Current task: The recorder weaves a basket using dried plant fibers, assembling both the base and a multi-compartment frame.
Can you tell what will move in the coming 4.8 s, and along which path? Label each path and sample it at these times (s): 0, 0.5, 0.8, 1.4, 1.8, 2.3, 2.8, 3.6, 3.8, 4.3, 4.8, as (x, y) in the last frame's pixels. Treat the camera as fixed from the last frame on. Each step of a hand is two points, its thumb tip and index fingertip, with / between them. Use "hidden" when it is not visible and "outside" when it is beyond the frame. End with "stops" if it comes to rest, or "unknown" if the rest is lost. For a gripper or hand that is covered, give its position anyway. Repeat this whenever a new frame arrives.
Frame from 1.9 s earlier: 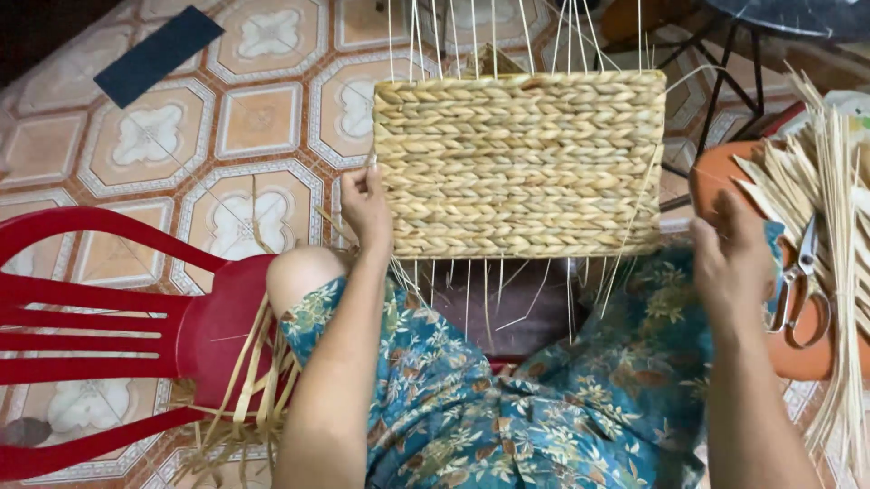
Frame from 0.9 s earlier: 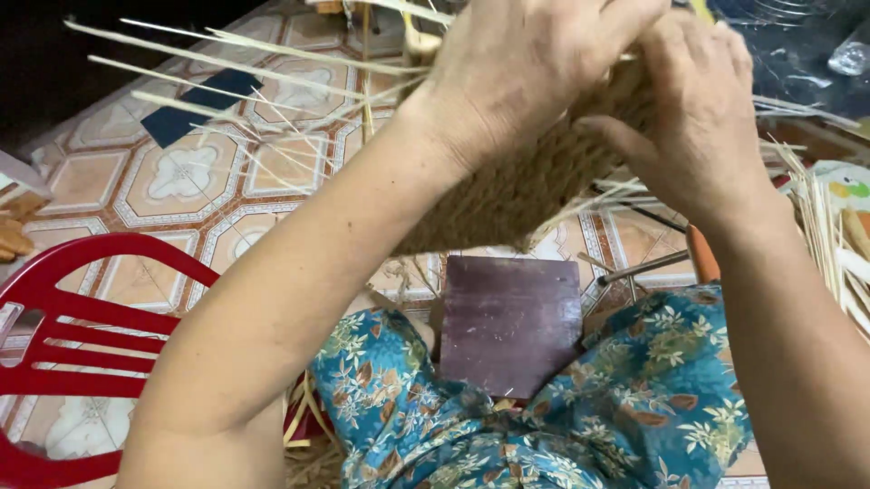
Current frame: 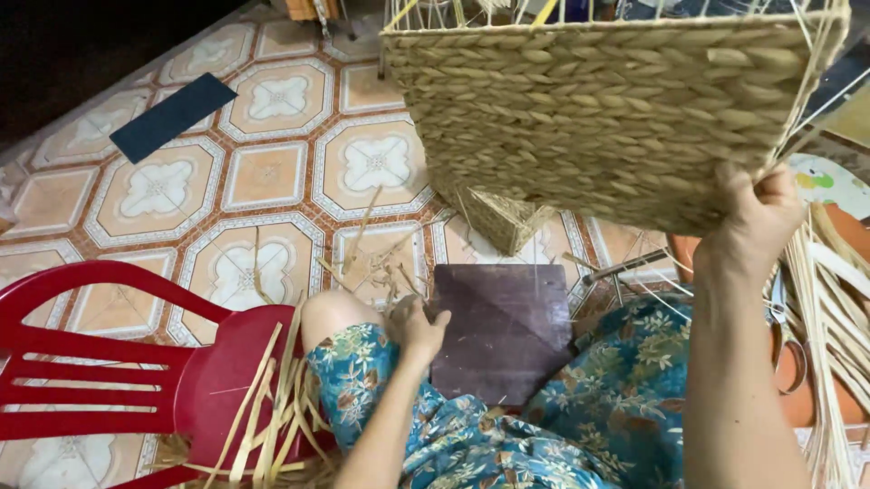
partly woven basket with yellow frame: (605, 122) (628, 112) (619, 112) (610, 120) (555, 155) (530, 156) (501, 171) (501, 266) (506, 270) (519, 288) (519, 288)
small dark purple wooden stool: (500, 330) (501, 319) (515, 301) (502, 279) (467, 280) (466, 298) (450, 246) stops
left hand: (447, 311)/(424, 292) (461, 318)/(433, 305) (482, 298)/(482, 301) (522, 306)/(507, 274) (463, 352)/(471, 312) (470, 379)/(477, 341) (351, 265)/(324, 248) (380, 315)/(383, 308) (383, 317)/(393, 302) (361, 325)/(346, 297) (313, 260)/(310, 261)
right hand: (722, 168)/(740, 166) (794, 207)/(789, 187) (776, 206)/(777, 182) (781, 211)/(777, 180) (660, 226)/(673, 203) (632, 220)/(648, 196) (648, 183)/(646, 157) (591, 293)/(599, 280) (605, 309)/(621, 299) (617, 324)/(617, 307) (610, 314)/(614, 304)

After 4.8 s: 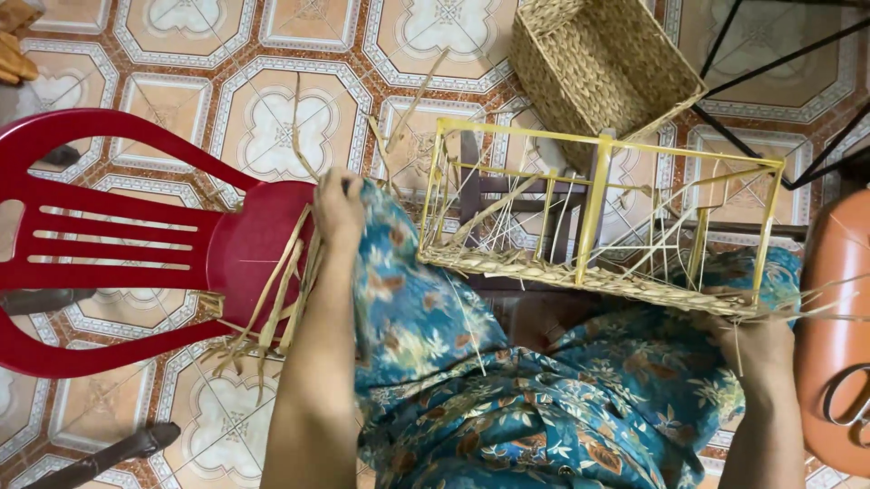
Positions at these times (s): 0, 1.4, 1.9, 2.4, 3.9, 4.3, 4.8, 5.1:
left hand: (353, 179)/(350, 178) (457, 229)/(455, 223) (462, 185)/(461, 209) (460, 193)/(462, 192) (451, 264)/(446, 257) (451, 238)/(448, 240) (463, 259)/(464, 257) (463, 262)/(469, 261)
right hand: (700, 307)/(707, 294) (469, 229)/(469, 231) (475, 218)/(470, 216) (474, 205)/(468, 202) (455, 256)/(459, 252) (472, 211)/(469, 227) (464, 245)/(460, 242) (454, 267)/(453, 258)

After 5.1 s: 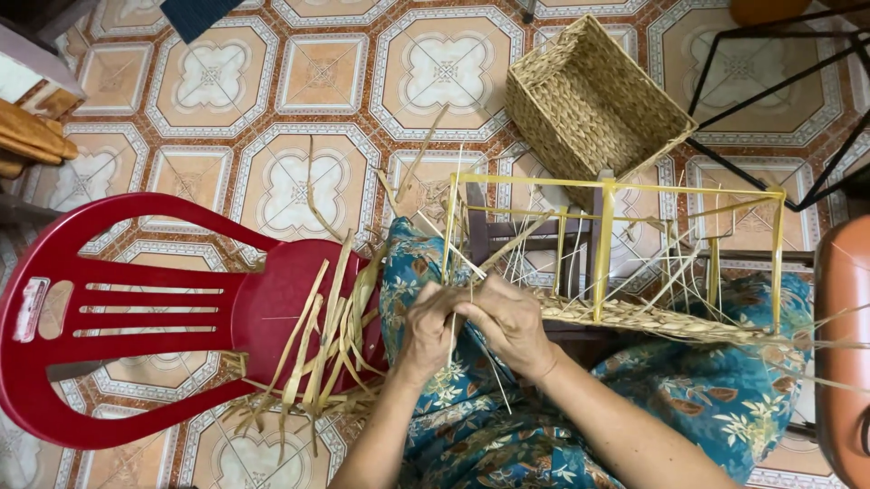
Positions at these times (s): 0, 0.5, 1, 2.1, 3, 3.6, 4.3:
left hand: (468, 300)/(474, 300) (469, 291)/(463, 291) (480, 287)/(475, 282) (487, 292)/(490, 270) (492, 277)/(491, 275) (517, 295)/(507, 295) (517, 295)/(508, 294)
right hand: (460, 307)/(458, 299) (468, 286)/(464, 262) (485, 232)/(486, 249) (475, 264)/(475, 244) (506, 299)/(515, 302) (532, 250)/(529, 255) (529, 255)/(521, 263)

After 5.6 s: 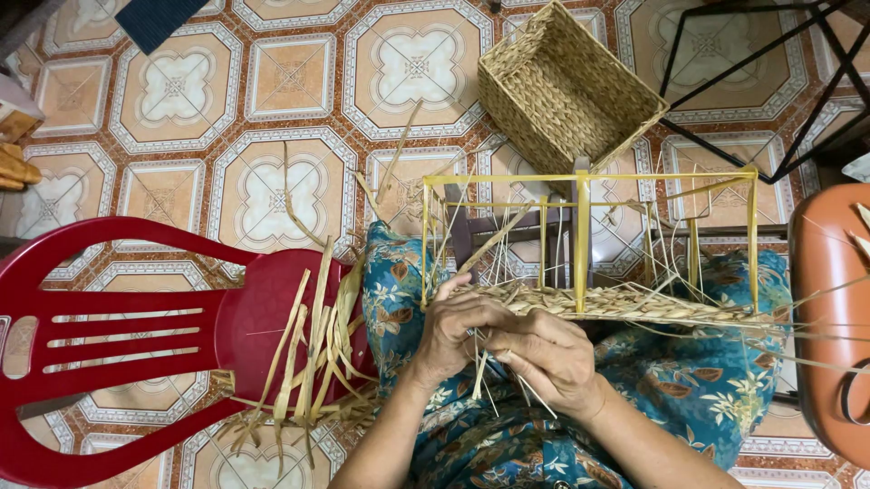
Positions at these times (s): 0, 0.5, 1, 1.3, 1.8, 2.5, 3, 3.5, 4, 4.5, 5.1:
left hand: (508, 339)/(509, 323) (517, 306)/(507, 302) (502, 279)/(503, 288) (498, 274)/(503, 275) (523, 295)/(513, 287) (527, 274)/(523, 276) (526, 270)/(520, 282) (534, 294)/(531, 295) (538, 310)/(535, 307) (538, 311)/(535, 308) (541, 338)/(542, 311)
right hand: (499, 354)/(493, 340) (509, 205)/(498, 221) (575, 322)/(568, 313) (544, 275)/(548, 264) (534, 196)/(528, 207) (570, 275)/(579, 277) (542, 241)/(548, 238) (575, 274)/(568, 284) (540, 319)/(550, 306) (537, 318)/(548, 311) (556, 309)/(550, 311)

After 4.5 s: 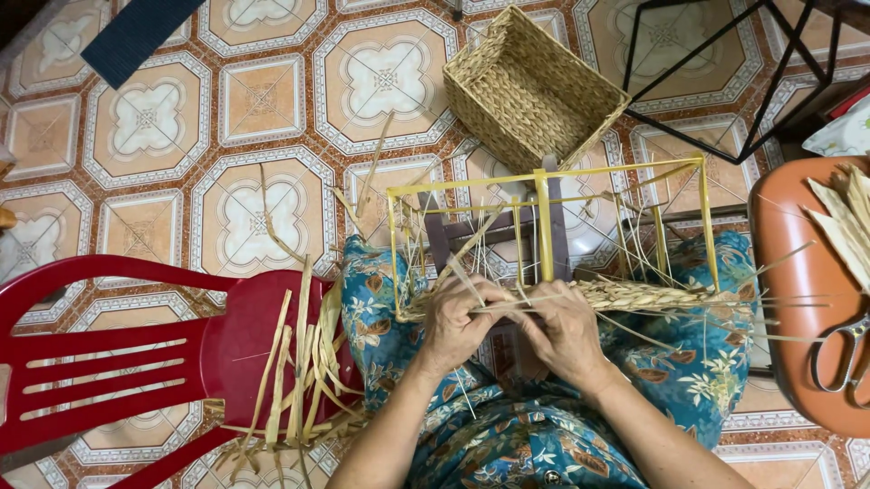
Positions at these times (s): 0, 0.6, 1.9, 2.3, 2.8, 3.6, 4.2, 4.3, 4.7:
partly woven basket with yellow frame: (548, 258) (545, 262) (531, 254) (553, 255) (540, 258) (539, 261) (545, 261) stops
left hand: (512, 307)/(509, 305) (518, 333)/(518, 307) (428, 244)/(359, 205) (578, 356)/(585, 302) (563, 275)/(557, 273) (562, 280)/(560, 274) (557, 319)/(555, 306) (558, 318)/(555, 306) (567, 290)/(559, 278)
right hand: (512, 314)/(523, 307) (529, 304)/(525, 306) (630, 286)/(612, 243) (648, 376)/(638, 330) (581, 274)/(583, 264) (563, 303)/(564, 288) (560, 316)/(569, 310) (560, 316)/(568, 310) (574, 270)/(567, 265)

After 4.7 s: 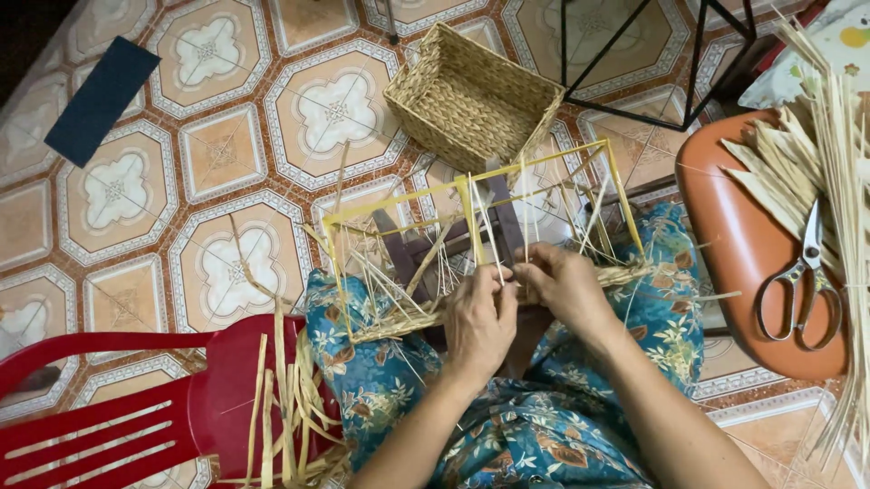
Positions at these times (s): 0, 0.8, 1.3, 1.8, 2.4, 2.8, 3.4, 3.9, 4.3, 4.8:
partly woven basket with yellow frame: (481, 258) (477, 262) (472, 263) (476, 259) (474, 272) (468, 264) stops
left hand: (512, 286)/(502, 276) (526, 286)/(517, 275) (529, 300)/(528, 292) (537, 300)/(535, 295) (537, 294)/(527, 294) (533, 277)/(528, 277) (559, 299)/(537, 284) (551, 269)/(540, 272) (546, 267)/(536, 266) (568, 287)/(556, 278)
right hand: (519, 265)/(514, 261) (538, 262)/(552, 241) (531, 262)/(533, 259) (549, 298)/(550, 293) (530, 233)/(530, 238) (567, 271)/(578, 267) (550, 213)/(554, 220) (576, 327)/(572, 307) (569, 259)/(571, 250) (557, 241)/(559, 234)

